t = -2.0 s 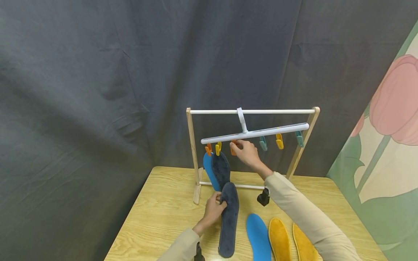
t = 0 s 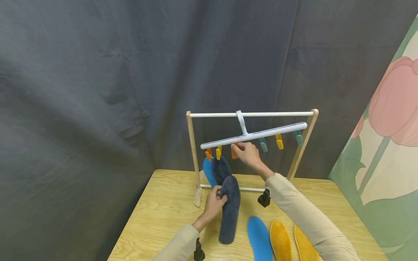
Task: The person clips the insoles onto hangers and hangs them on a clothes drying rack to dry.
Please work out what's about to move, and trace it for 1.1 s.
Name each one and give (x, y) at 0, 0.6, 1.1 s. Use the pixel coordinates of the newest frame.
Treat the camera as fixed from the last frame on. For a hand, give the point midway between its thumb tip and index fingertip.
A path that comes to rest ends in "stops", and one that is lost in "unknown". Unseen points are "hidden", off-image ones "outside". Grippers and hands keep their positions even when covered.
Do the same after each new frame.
dark navy insole: (231, 210) (231, 205) (231, 201)

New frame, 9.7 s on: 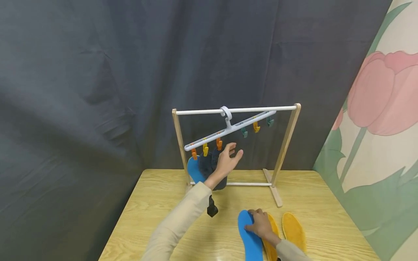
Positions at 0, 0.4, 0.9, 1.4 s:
left hand: (244, 147) (248, 140) (252, 138) (254, 138)

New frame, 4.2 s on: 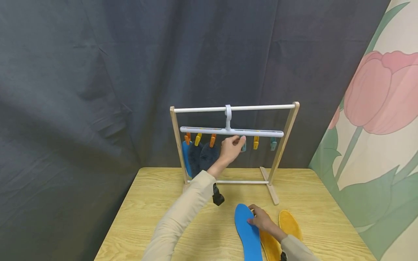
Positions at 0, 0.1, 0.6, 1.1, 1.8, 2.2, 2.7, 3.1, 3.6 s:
blue insole: (250, 235) (249, 234) (247, 231) (247, 223) (245, 204) (245, 197) (246, 188) (245, 186) (243, 184)
right hand: (253, 215) (253, 214) (252, 210) (251, 200) (253, 185) (254, 178) (256, 171) (256, 169) (255, 167)

